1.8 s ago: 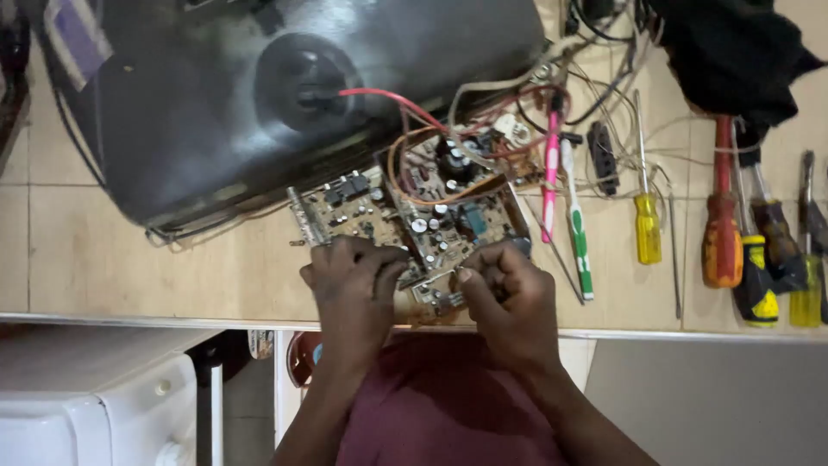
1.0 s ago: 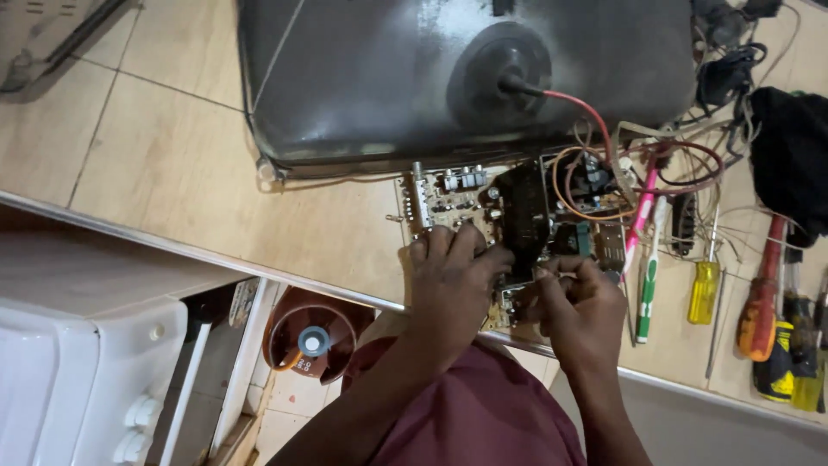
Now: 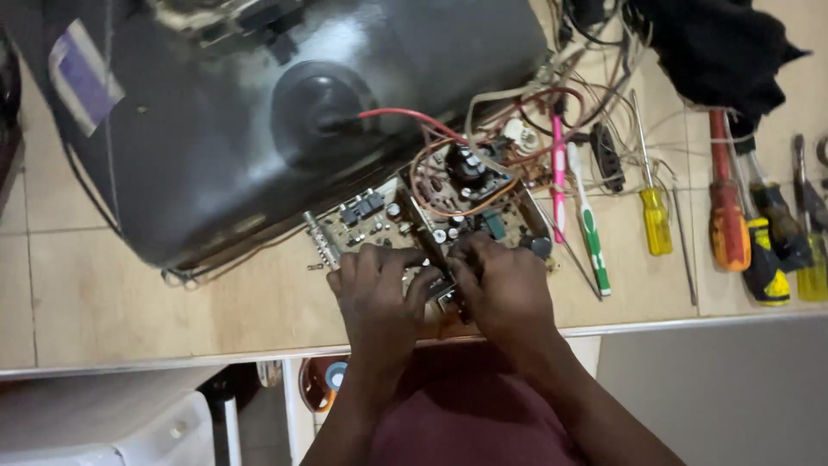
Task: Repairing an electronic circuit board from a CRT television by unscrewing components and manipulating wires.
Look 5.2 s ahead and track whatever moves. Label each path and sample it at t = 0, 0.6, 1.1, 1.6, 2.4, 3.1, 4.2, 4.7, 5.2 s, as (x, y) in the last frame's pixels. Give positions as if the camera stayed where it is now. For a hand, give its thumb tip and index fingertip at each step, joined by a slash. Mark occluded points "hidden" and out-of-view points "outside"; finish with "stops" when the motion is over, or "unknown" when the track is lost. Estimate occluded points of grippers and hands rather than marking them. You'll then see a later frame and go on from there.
right hand: (453, 261)/(463, 253) (456, 260)/(458, 260) (462, 274)/(453, 270) (464, 275)/(451, 265) (466, 275)/(453, 259) (462, 278)/(449, 263) (462, 282)/(449, 265) stops

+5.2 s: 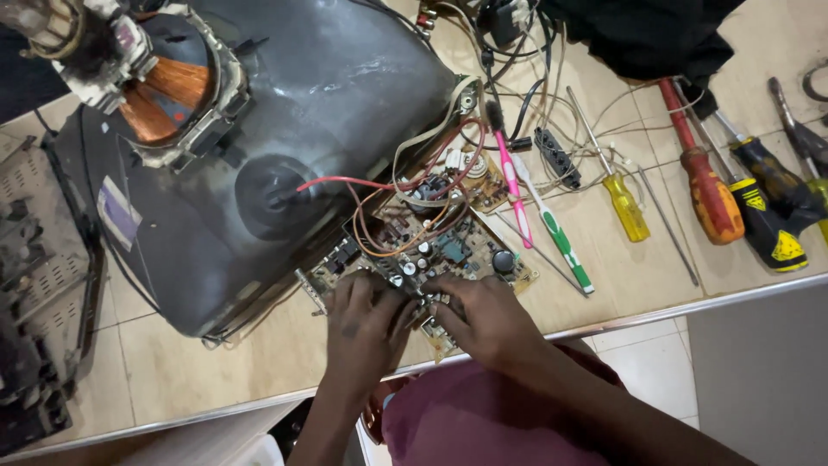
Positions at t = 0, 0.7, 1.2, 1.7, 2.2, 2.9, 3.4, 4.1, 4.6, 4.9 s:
left hand: (416, 303)/(404, 298) (406, 328)/(408, 295) (405, 321)/(413, 295) (394, 330)/(398, 292) (396, 326)/(401, 292) (399, 330)/(411, 298) (397, 328)/(412, 310) (397, 327)/(406, 304) (420, 321)/(416, 306) (422, 319)/(418, 305)

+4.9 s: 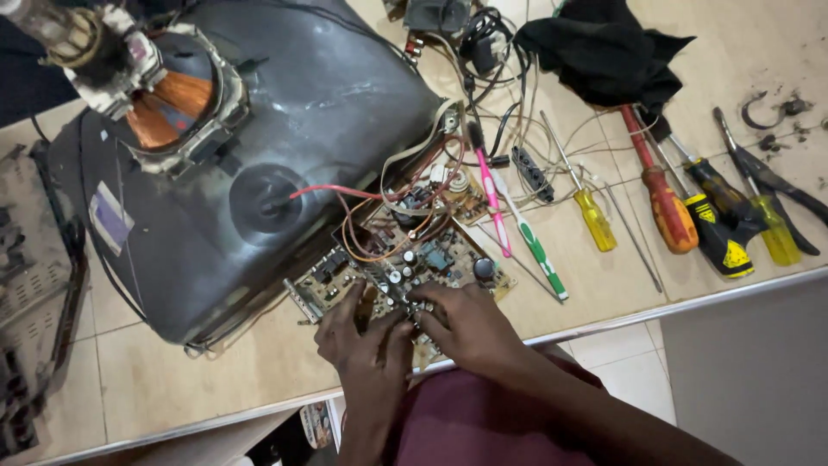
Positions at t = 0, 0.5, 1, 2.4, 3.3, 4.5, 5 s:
small yellow-handled screwdriver: (581, 192) (581, 192) (581, 192) (581, 192) (484, 347) (359, 344) (365, 342)
left hand: (406, 322)/(401, 310) (406, 322)/(403, 311) (408, 324)/(400, 308) (338, 346)/(337, 319) (430, 377)/(462, 321) (287, 368)/(302, 370) (304, 373)/(313, 350)
right hand: (417, 312)/(407, 295) (415, 312)/(407, 295) (416, 313)/(407, 295) (585, 216)/(609, 182) (471, 359)/(475, 348) (411, 311)/(408, 306) (410, 315)/(417, 299)

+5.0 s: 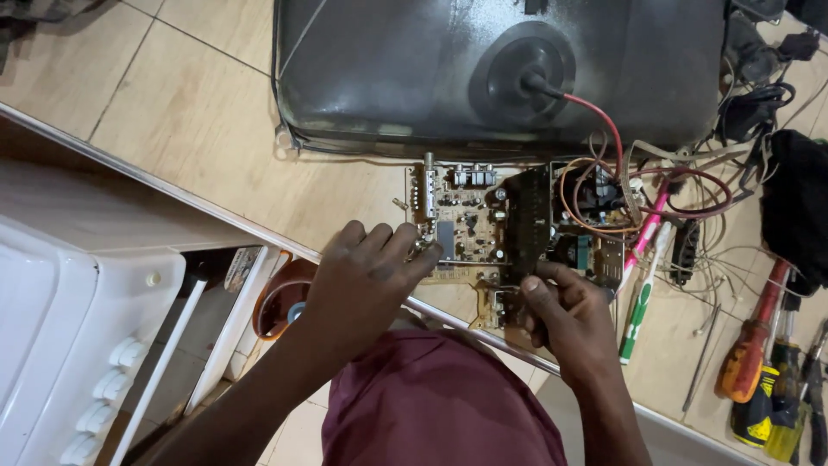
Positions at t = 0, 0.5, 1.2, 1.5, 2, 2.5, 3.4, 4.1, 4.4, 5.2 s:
small yellow-handled screwdriver: (430, 261) (421, 255) (407, 256) (406, 262) (409, 264) (412, 260) (396, 257) (395, 260) (393, 260) (395, 253)
left hand: (400, 255)/(432, 243) (385, 252)/(406, 253) (392, 261)/(378, 252) (349, 276)/(383, 265) (355, 285)/(387, 266) (383, 276)/(397, 259) (399, 273)/(396, 251) (391, 275)/(402, 250) (407, 272)/(398, 254) (408, 264)/(412, 245)

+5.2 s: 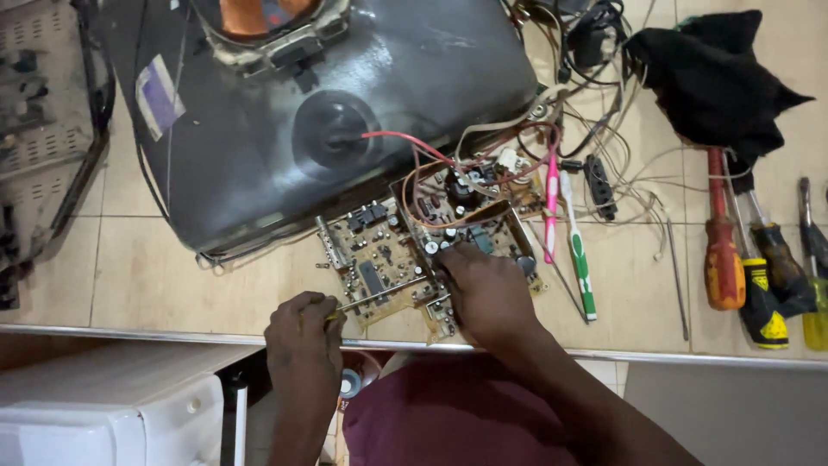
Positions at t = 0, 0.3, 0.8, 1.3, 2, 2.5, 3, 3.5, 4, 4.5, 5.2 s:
small yellow-handled screwdriver: (340, 311) (343, 312) (349, 313) (347, 315) (355, 317) (333, 328) (340, 321) stops
left hand: (339, 319)/(334, 302) (329, 323)/(334, 297) (338, 327)/(341, 298) (336, 327)/(337, 301) (352, 332)/(348, 309) (328, 343)/(325, 321) (335, 336)/(331, 316) (335, 334)/(331, 317) (331, 336)/(328, 317) (335, 337)/(333, 314) (339, 334)/(332, 313)

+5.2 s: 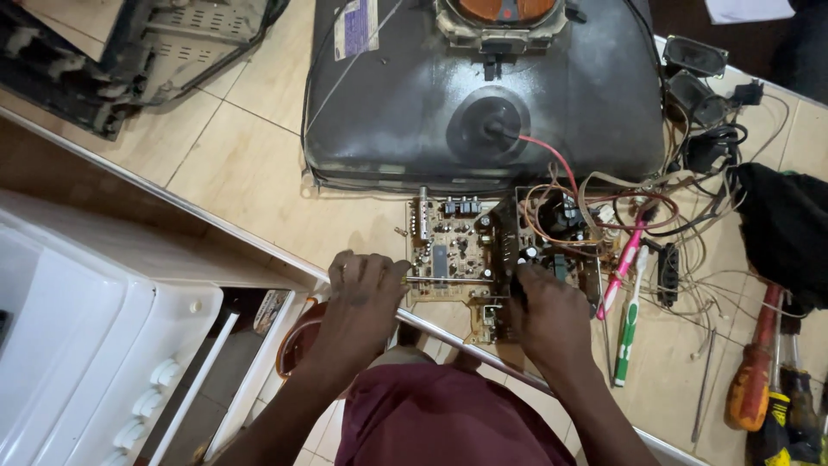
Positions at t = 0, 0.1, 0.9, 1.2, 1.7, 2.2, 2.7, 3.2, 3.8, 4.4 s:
right hand: (512, 296)/(515, 275) (510, 298)/(513, 278) (514, 296)/(514, 293) (514, 297)/(517, 273) (513, 294)/(515, 277) (564, 304)/(568, 294) (520, 290)/(526, 286) (526, 293)/(525, 284) (519, 291)/(523, 278) (534, 289)/(538, 285)

